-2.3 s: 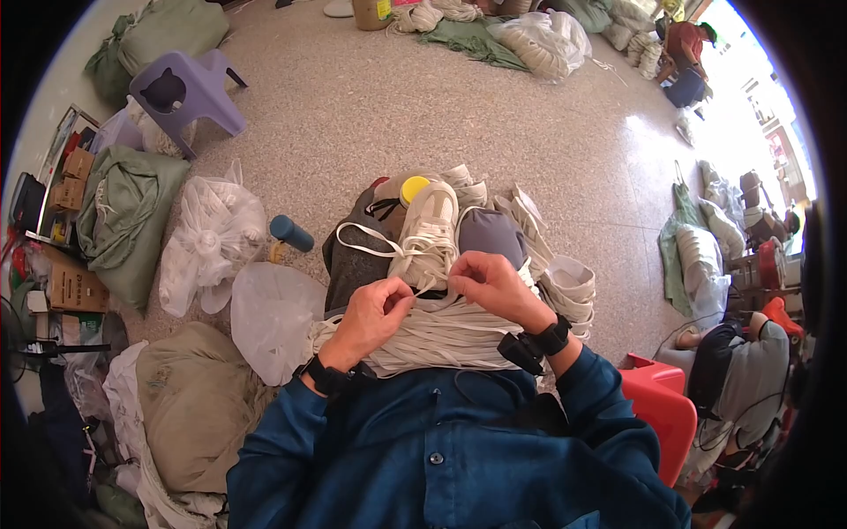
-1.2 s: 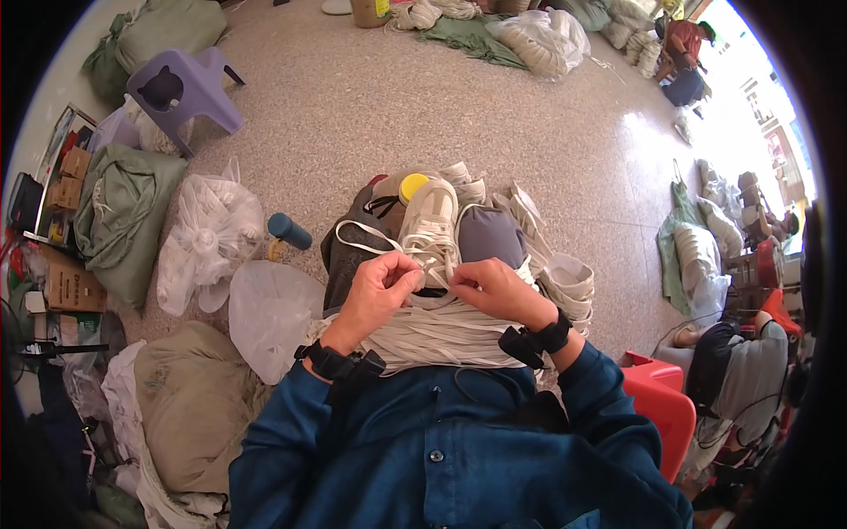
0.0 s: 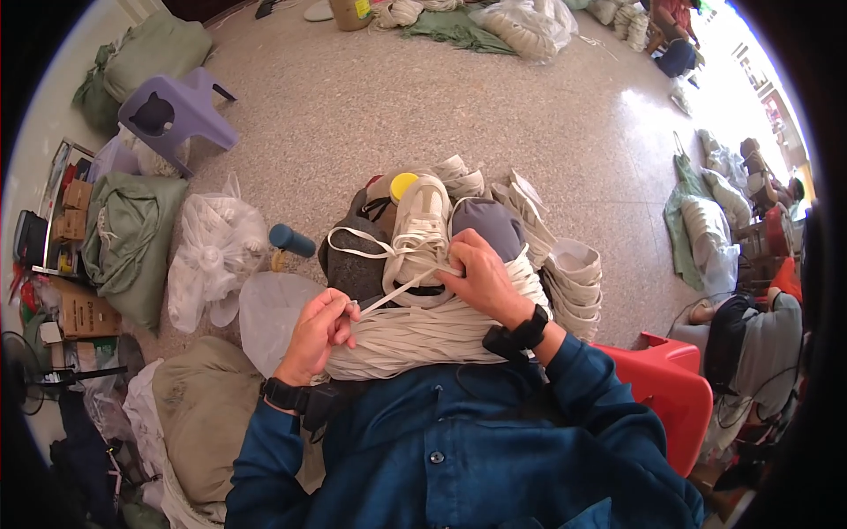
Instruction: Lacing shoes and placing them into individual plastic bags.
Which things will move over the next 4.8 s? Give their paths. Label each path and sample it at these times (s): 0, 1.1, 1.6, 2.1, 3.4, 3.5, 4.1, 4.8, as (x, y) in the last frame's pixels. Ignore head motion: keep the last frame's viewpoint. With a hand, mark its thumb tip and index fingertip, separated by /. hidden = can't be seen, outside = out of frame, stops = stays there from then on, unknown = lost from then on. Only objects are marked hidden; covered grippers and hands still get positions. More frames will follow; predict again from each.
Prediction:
beige laced shoe upper: (420, 238) (418, 224) (417, 219) (421, 238) stops
left hand: (342, 297)/(349, 308) (400, 268)/(393, 251) (400, 261)/(395, 260) (398, 253)/(391, 253) (391, 262)/(389, 255) (388, 236)/(389, 231) (396, 253)/(395, 251) (404, 268)/(392, 261)
right hand: (441, 273)/(465, 266) (429, 266)/(427, 258) (424, 268)/(427, 263) (534, 288)/(539, 285) (455, 309)/(460, 319) (460, 317)/(463, 325) (504, 308)/(510, 315) (493, 285)/(495, 283)

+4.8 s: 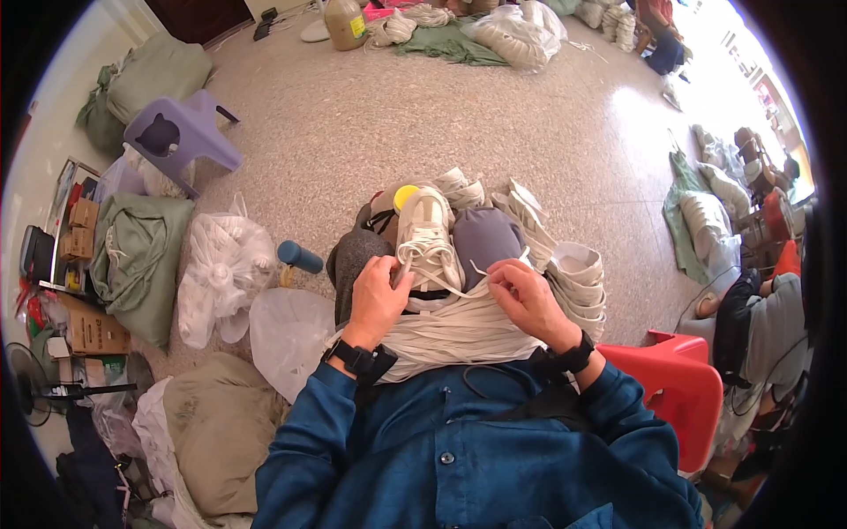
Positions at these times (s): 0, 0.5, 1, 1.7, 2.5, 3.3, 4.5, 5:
beige laced shoe upper: (427, 245) (419, 248) (359, 239) (340, 255) (397, 210) (505, 166) (413, 203) (466, 205)
beige laced shoe upper: hidden hidden (427, 264) (416, 275) (479, 176) (616, 138) (410, 176) (459, 173)
left hand: (410, 275)/(399, 269) (383, 249)/(383, 251) (307, 228)/(309, 229) (277, 262)/(281, 261) (318, 212)/(325, 206) (427, 143)/(434, 141) (344, 239)/(338, 230) (311, 347)/(303, 332)
right hand: (496, 286)/(497, 284) (493, 275)/(492, 265) (460, 253)/(454, 241) (435, 277)/(430, 271) (495, 185)/(476, 178) (629, 151)/(617, 140) (428, 253)/(432, 222) (483, 213)/(481, 195)

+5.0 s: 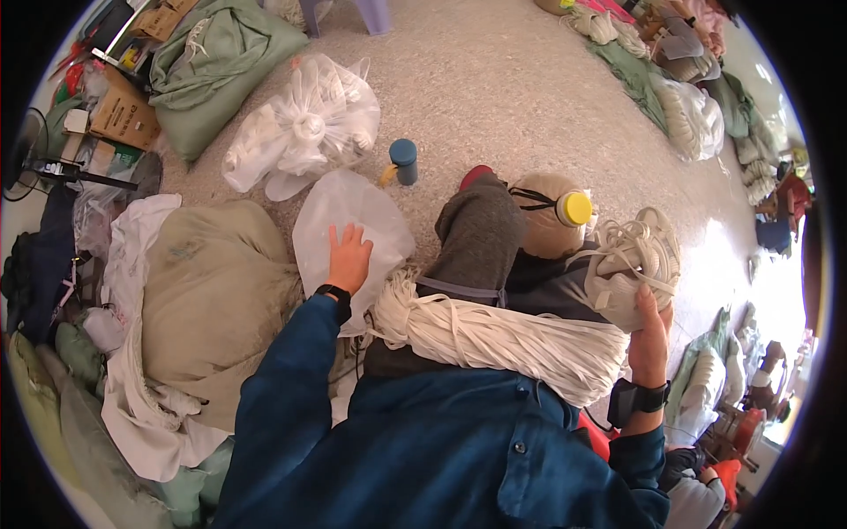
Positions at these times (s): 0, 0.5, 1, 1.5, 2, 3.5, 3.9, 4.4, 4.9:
beige laced shoe upper: (633, 264) (646, 286) (729, 278) (630, 154) (599, 169) (648, 234) (646, 248) (691, 215) (675, 277)
beige laced shoe upper: (664, 251) (683, 283) (757, 294) (653, 153) (620, 161) (670, 230) (667, 244) (718, 216) (705, 274)
translucent white plastic bag: (352, 231) (302, 207) (418, 36) (496, 119) (478, 140) (458, 124) stops
small stack of beige shoe uppers: (575, 206) (575, 206) (575, 206) (575, 206) (575, 206) (580, 205) (567, 198) (625, 196) (649, 286)
left hand: (365, 258)/(367, 239) (245, 108)/(237, 110) outside (489, 95)/(485, 90) (474, 102)/(468, 100) (562, 208)/(563, 191) (579, 236)/(571, 217) (604, 223)/(611, 220) (626, 284)/(658, 289)
right hand: (647, 288)/(643, 264) (657, 305)/(652, 279) (707, 302)/(707, 284) (620, 190)/(625, 183) (600, 201)/(607, 192) (635, 262)/(641, 250) (628, 271)/(635, 262) (668, 232)/(676, 227) (665, 337)/(671, 312)

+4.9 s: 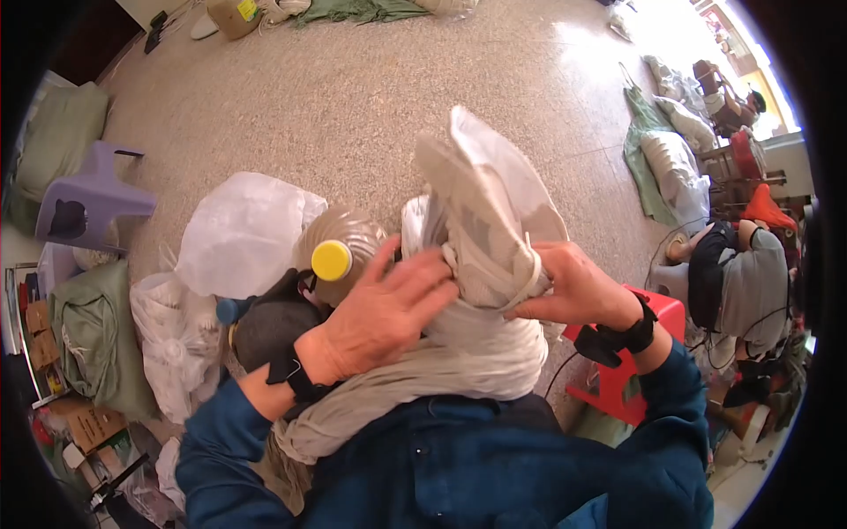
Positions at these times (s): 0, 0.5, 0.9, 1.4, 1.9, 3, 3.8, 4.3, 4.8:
beige laced shoe upper: (474, 231) (499, 283) (522, 285) (531, 281) (536, 271) (469, 285) (348, 390) (299, 427) hidden
beige laced shoe upper: (510, 192) (529, 267) (549, 268) (565, 259) (564, 246) (525, 280) (540, 277) (308, 422) hidden
translucent white plastic bag: (247, 234) (247, 234) (247, 234) (247, 234) (245, 235) (276, 239) (370, 351) (336, 439) (235, 377)
small stack of beige shoe uppers: (443, 284) (433, 300) (483, 297) (492, 302) (503, 292) (381, 290) hidden hidden hidden
left hand: (412, 313)/(452, 283) (445, 349)/(411, 277) (507, 357)/(449, 278) (376, 258)/(371, 238) (308, 236)/(293, 238) (161, 269)/(223, 232) (456, 469)/(497, 389) (275, 288)/(276, 298) unknown
right hand: (514, 314)/(504, 273) (472, 334)/(463, 291) (506, 346)/(499, 288) (531, 329)/(525, 278) (539, 327)/(542, 285) (403, 372)/(398, 350) (452, 392)/(444, 366) (377, 458)/(369, 455) (344, 369)/(338, 347)

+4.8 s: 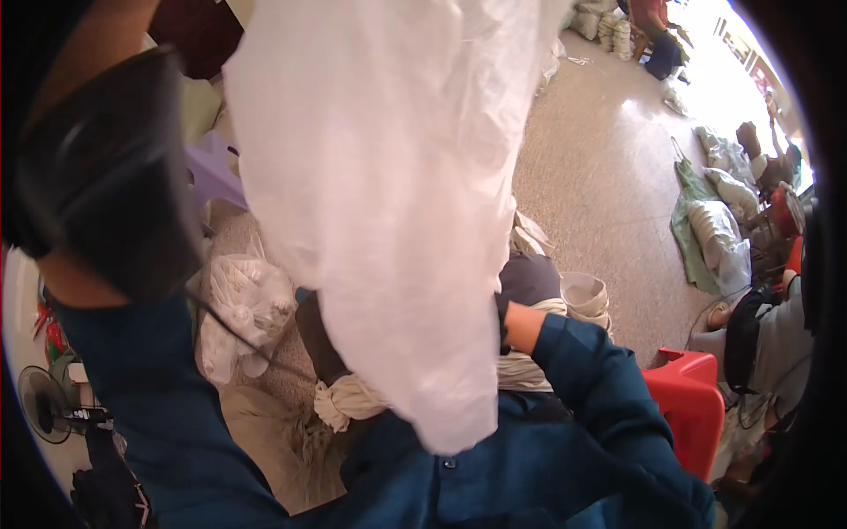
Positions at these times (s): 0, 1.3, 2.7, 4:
beige laced shoe upper: hidden (461, 213) (443, 220) (446, 208)
beige laced shoe upper: hidden (474, 209) (451, 218) (449, 209)
translucent white plastic bag: (390, 185) (452, 176) (457, 188) (447, 195)
small stack of beige shoe uppers: hidden (449, 213) (433, 221) hidden
right hand: (408, 318)/(406, 303) (450, 229)/(452, 233) (440, 232)/(443, 230) (528, 281)/(533, 280)

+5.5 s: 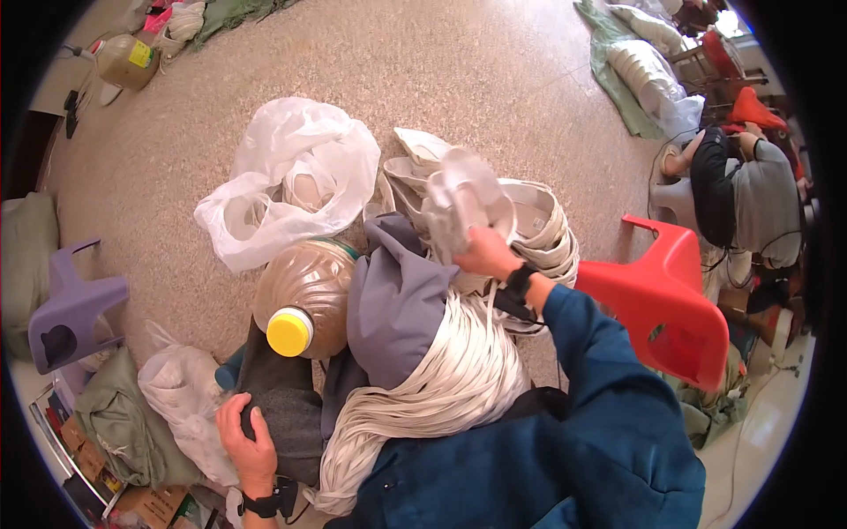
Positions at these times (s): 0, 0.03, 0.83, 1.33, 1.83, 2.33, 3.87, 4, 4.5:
translucent white plastic bag: (291, 179) (291, 179) (291, 179) (291, 179) (273, 175) (271, 173) (225, 163) (225, 163) (222, 153)
stack of beige shoe uppers: (466, 205) (472, 198) (396, 158) (373, 247) (484, 135) (343, 243) (295, 155) (294, 153) (280, 191)
left hand: (253, 413)/(246, 399) (252, 415)/(245, 402) (325, 245)/(346, 210) (305, 319)/(300, 241) (241, 261)/(228, 232) (284, 177)/(276, 151) (262, 210)/(259, 192) (245, 173)/(227, 135) (304, 117)/(303, 117)
right hand: (458, 255)/(469, 249) (463, 248)/(473, 241) (396, 251)/(384, 197) (328, 369)/(315, 279) (507, 188)/(485, 154) (406, 270)/(364, 274) (296, 203)/(302, 189) (293, 210)/(303, 192) (293, 215)/(293, 203)

